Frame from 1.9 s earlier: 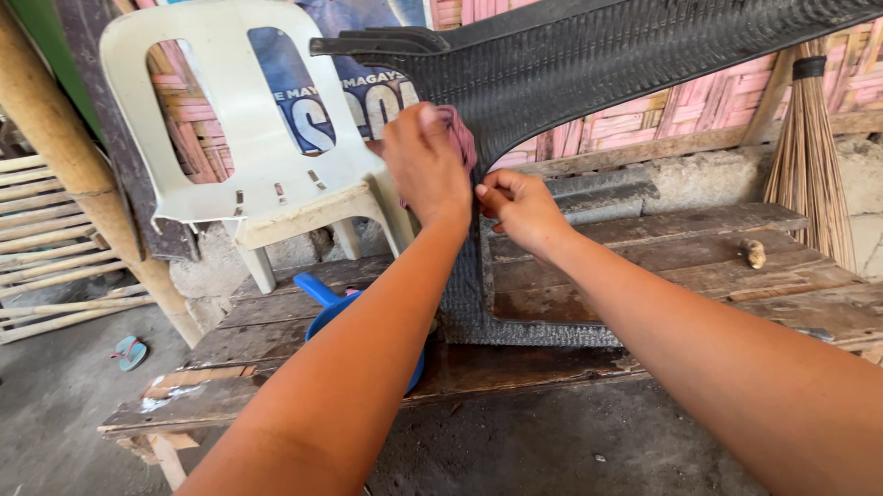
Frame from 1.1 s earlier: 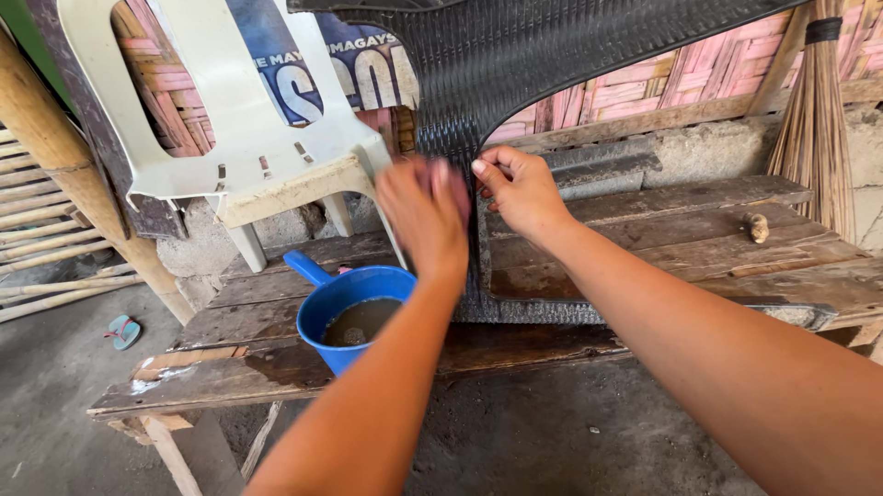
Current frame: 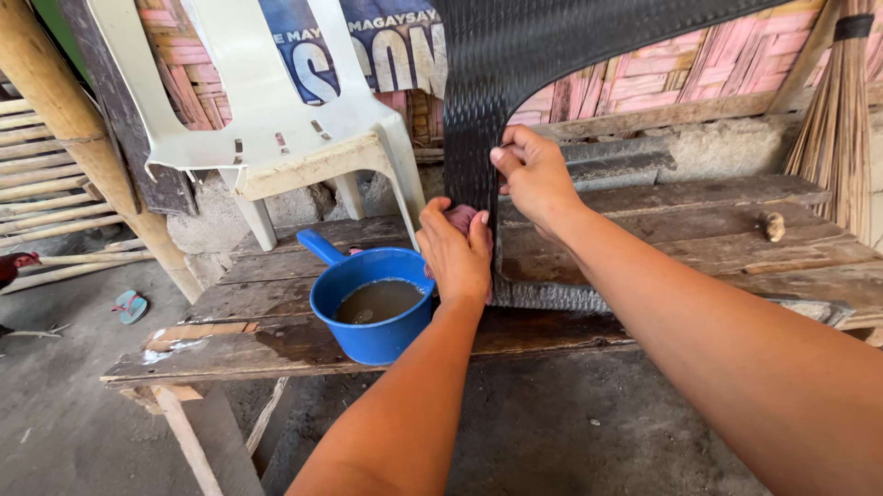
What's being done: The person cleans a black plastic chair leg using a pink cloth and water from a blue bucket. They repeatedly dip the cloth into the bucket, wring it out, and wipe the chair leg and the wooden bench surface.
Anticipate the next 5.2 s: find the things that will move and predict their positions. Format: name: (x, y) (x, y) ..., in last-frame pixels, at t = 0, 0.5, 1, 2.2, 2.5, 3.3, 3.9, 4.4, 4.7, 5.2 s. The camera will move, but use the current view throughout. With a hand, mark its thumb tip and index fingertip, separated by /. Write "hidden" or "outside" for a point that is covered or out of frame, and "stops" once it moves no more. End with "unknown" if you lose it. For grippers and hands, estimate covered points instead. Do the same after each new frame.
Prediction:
pink cloth: (462, 219) (501, 237) (513, 171) (506, 219) (494, 169) (493, 200) (495, 310) (494, 229) (491, 239) (494, 229)
black plastic chair: (473, 113) (502, 116) (509, 103) (507, 117) (497, 104) (494, 114) stops
left hand: (486, 215)/(444, 201) (513, 220)/(484, 215) (470, 148)/(473, 144) (431, 163)/(474, 157) (431, 173)/(469, 178) (434, 188)/(472, 192) (437, 200)/(472, 196) (431, 196)/(477, 207) (431, 200)/(471, 216) (429, 210)/(471, 224)
right hand: (493, 154)/(492, 152) (530, 163)/(532, 157) (499, 191)/(504, 153) (538, 243)/(498, 219) (515, 197)/(486, 166) (500, 227)/(489, 194) (522, 327)/(487, 307) (505, 254)/(475, 228) (511, 263)/(476, 239) (508, 253)/(482, 226)

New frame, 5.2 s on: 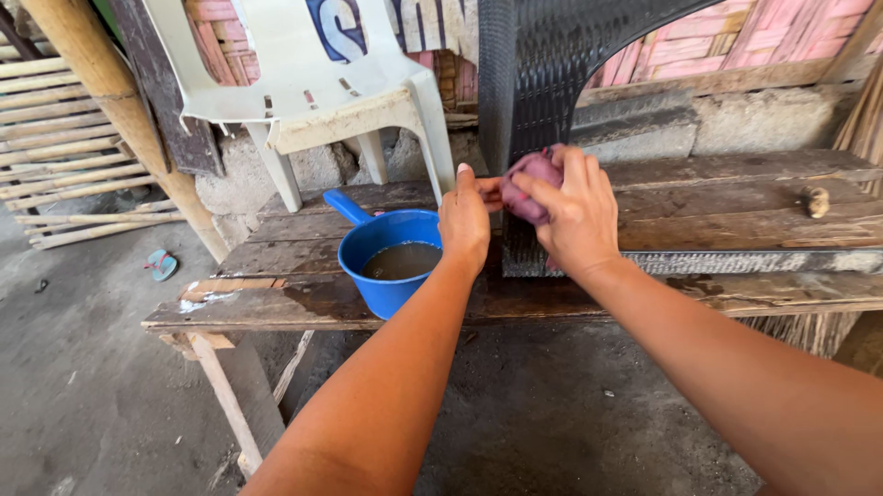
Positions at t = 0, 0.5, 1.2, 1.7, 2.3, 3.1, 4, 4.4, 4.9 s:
pink cloth: (530, 187) (528, 224) (541, 218) (520, 200) (518, 269) (510, 262) (537, 265) (514, 261) (534, 259)
left hand: (463, 167)/(503, 185) (470, 175)/(501, 187) (474, 175)/(506, 187) (450, 174)/(499, 191) (462, 177)/(501, 197) (468, 180)/(504, 207) (475, 189)/(503, 208) (471, 193)/(500, 207) (490, 199)/(494, 200)
right hand: (542, 213)/(518, 183) (546, 242)/(525, 212) (554, 241)/(542, 203) (530, 219)/(507, 191) (541, 284)/(511, 259) (514, 281)/(526, 257) (543, 277)/(549, 255) (514, 263)/(513, 244) (552, 274)/(532, 251)

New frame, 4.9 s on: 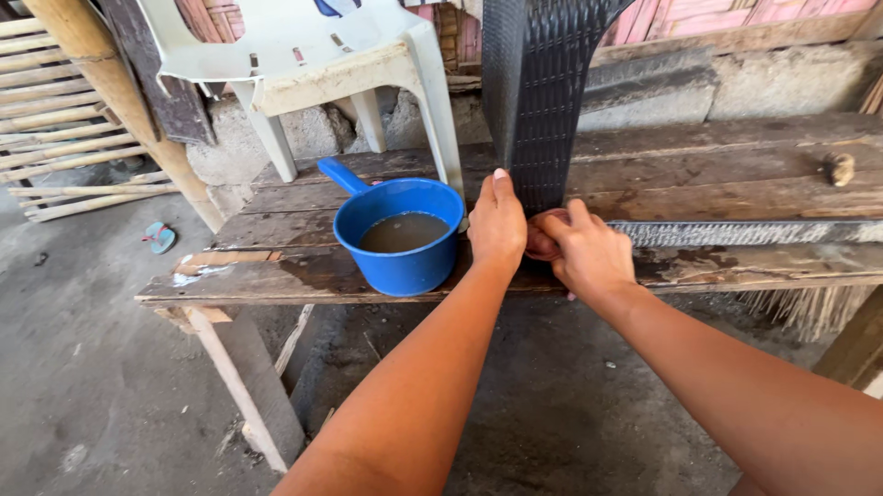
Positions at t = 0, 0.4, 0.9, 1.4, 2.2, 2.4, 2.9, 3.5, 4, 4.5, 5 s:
pink cloth: (542, 237) (561, 223) (557, 241) (543, 230) (554, 206) (556, 210) (520, 196) (546, 227) (629, 215) (594, 224) (689, 228)
left hand: (496, 173)/(500, 174) (500, 174)/(502, 176) (497, 173)/(508, 179) (493, 171)/(506, 180) (490, 153)/(509, 160) (482, 148)/(510, 164) (469, 145)/(496, 158) (499, 163)/(501, 173) (538, 196)/(506, 166) (577, 200)/(502, 167) (574, 195)/(506, 170)
right hand: (561, 253)/(541, 228) (573, 232)/(566, 206) (560, 258)/(571, 232) (532, 240)/(565, 223) (540, 220)/(573, 203) (543, 214)/(578, 196) (523, 213)/(537, 187) (545, 243)/(555, 221) (639, 237)/(645, 204) (613, 236)/(593, 212) (707, 247)/(700, 210)

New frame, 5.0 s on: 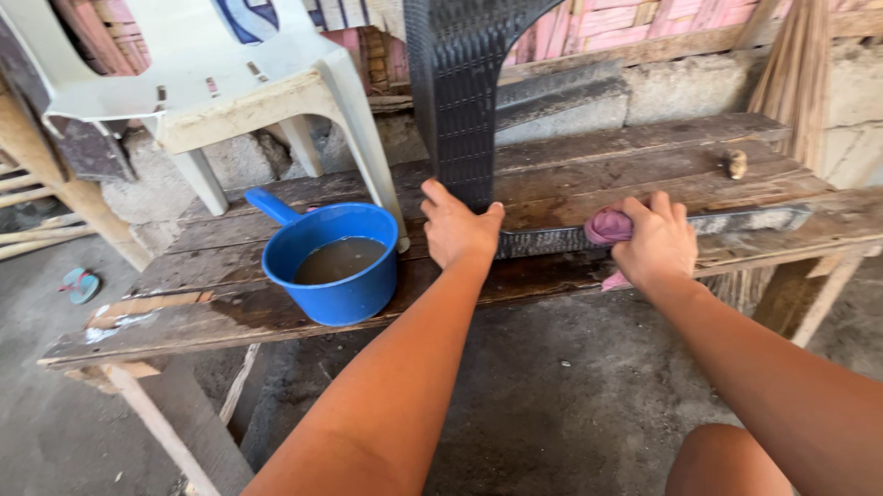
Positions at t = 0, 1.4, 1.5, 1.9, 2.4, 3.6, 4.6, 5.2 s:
pink cloth: (608, 229) (634, 257) (632, 256) (617, 265) (594, 264) (594, 268) (537, 284) (548, 265)
black plastic chair: (458, 66) (447, 72) (445, 71) (476, 76) (480, 76) (486, 68) (545, 58) (541, 67)
left hand: (500, 207)/(434, 188) (483, 218)/(420, 220) (485, 218)/(421, 218) (479, 208)/(410, 182) (567, 232)/(481, 236) (520, 250)/(458, 240) (476, 223)/(456, 206) (478, 258)/(444, 220)
right hand: (626, 245)/(616, 211) (660, 278)/(660, 236) (659, 276)/(660, 240) (631, 279)/(644, 254) (588, 271)/(616, 256) (588, 269)/(593, 251) (534, 304)/(540, 281) (543, 270)/(550, 257)

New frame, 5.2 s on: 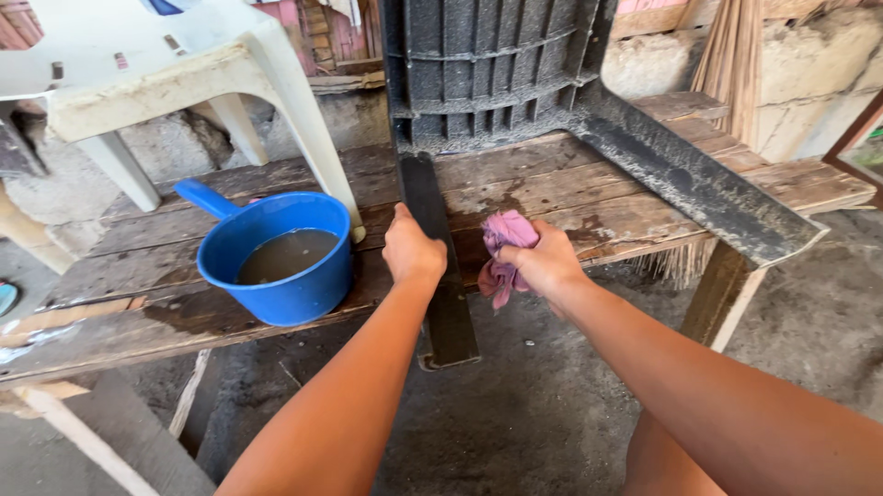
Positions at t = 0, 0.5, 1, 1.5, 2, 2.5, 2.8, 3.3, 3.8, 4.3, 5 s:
pink cloth: (506, 248) (498, 223) (337, 162) (319, 200) (303, 235) (301, 192) (290, 176) (293, 176) (413, 173) (415, 201) (418, 243)
black plastic chair: (490, 39) (507, 32) (489, 32) (489, 32) (489, 32) (489, 32) (489, 32) (489, 32) (489, 32) (498, 59) (484, 65)
left hand: (435, 244)/(398, 205) (427, 208)/(410, 187) (322, 158)/(314, 166) (327, 254)/(308, 251) (322, 218)/(313, 225) (313, 193)/(301, 209) (318, 193)/(303, 214) (280, 181)/(276, 210) (360, 128)/(396, 149) (408, 214)/(403, 203) (397, 235)/(393, 211)
right hand: (502, 253)/(508, 240) (486, 222)/(498, 212) (343, 167)/(349, 170) (315, 236)/(317, 235) (306, 204)/(315, 193) (284, 170)/(304, 155) (267, 173)/(284, 160) (281, 171)/(286, 183) (416, 142)/(412, 145) (420, 245)/(414, 221) (415, 285)/(416, 263)

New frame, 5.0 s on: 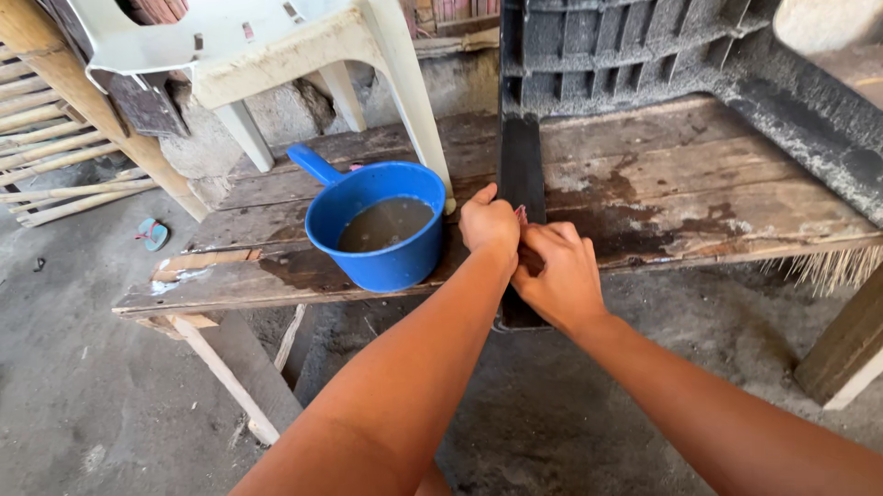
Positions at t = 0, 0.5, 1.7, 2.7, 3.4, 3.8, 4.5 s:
pink cloth: (521, 220) (531, 185) (714, 192) (881, 194) (857, 201) (851, 210) outside
black plastic chair: (624, 22) (634, 5) outside outside outside outside outside
left hand: (498, 210)/(495, 184) (524, 209)/(492, 180) (558, 240)/(539, 200) (636, 221)/(607, 188) (663, 210)/(638, 177) (587, 224)/(543, 181) (534, 197)/(503, 191)
right hand: (515, 264)/(517, 241) (529, 219)/(513, 198) (708, 212)/(721, 169) (877, 211)/outside (871, 208)/outside (846, 214)/outside outside

